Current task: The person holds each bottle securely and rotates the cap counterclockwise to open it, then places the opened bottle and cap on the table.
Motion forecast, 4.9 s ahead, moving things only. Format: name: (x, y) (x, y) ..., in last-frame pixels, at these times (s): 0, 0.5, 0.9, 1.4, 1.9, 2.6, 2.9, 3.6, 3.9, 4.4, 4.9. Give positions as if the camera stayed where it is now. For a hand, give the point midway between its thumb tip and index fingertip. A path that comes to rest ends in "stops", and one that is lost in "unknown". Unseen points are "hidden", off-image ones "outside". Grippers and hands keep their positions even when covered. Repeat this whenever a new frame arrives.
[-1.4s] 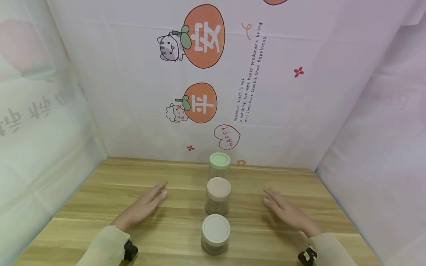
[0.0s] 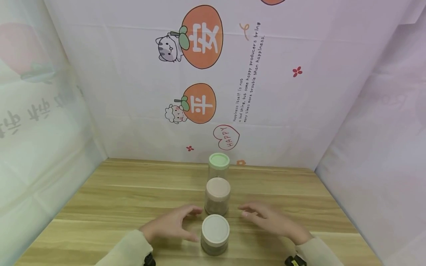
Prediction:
left hand: (205, 223) (216, 231) (220, 234) stops
right hand: (245, 211) (241, 214) (235, 216) (222, 225) (214, 230) (214, 229) (213, 233) (212, 236) (215, 233) (217, 229) (217, 228)

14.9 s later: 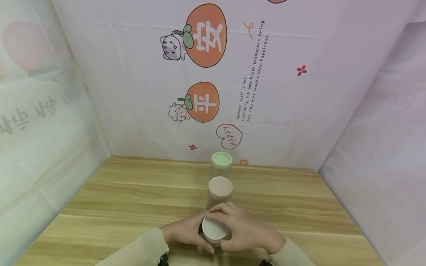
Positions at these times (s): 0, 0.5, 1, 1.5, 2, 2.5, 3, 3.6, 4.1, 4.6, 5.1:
white jar lid: (216, 228) (215, 226) (215, 226) (215, 226) (216, 223) (219, 218) (226, 212) (233, 213) (241, 215) (246, 220) (247, 231)
right hand: (216, 228) (212, 226) (209, 228) (210, 226) (211, 222) (216, 214) (225, 209) (232, 212) (240, 213) (248, 219) (250, 228)

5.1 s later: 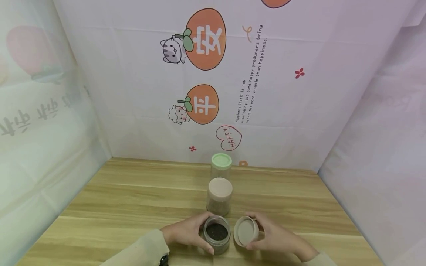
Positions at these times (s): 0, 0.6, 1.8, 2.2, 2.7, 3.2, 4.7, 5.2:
white jar lid: (246, 231) (248, 234) (254, 242) stops
left hand: (221, 233) (221, 234) (221, 234) (222, 235) (212, 227) (210, 202) (225, 193) (225, 193)
right hand: (250, 229) (251, 231) (257, 242) (256, 238) (254, 234) (253, 232) (242, 194) (226, 187)

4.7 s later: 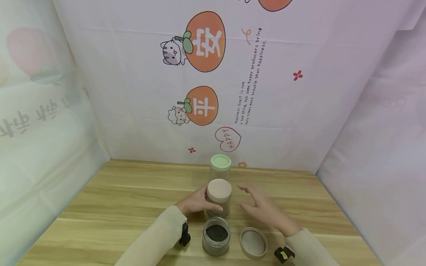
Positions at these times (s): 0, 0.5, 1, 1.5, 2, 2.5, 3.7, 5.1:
right hand: (242, 195) (225, 188) (217, 187) (217, 188) (218, 188) (218, 189) (214, 190) (220, 188)

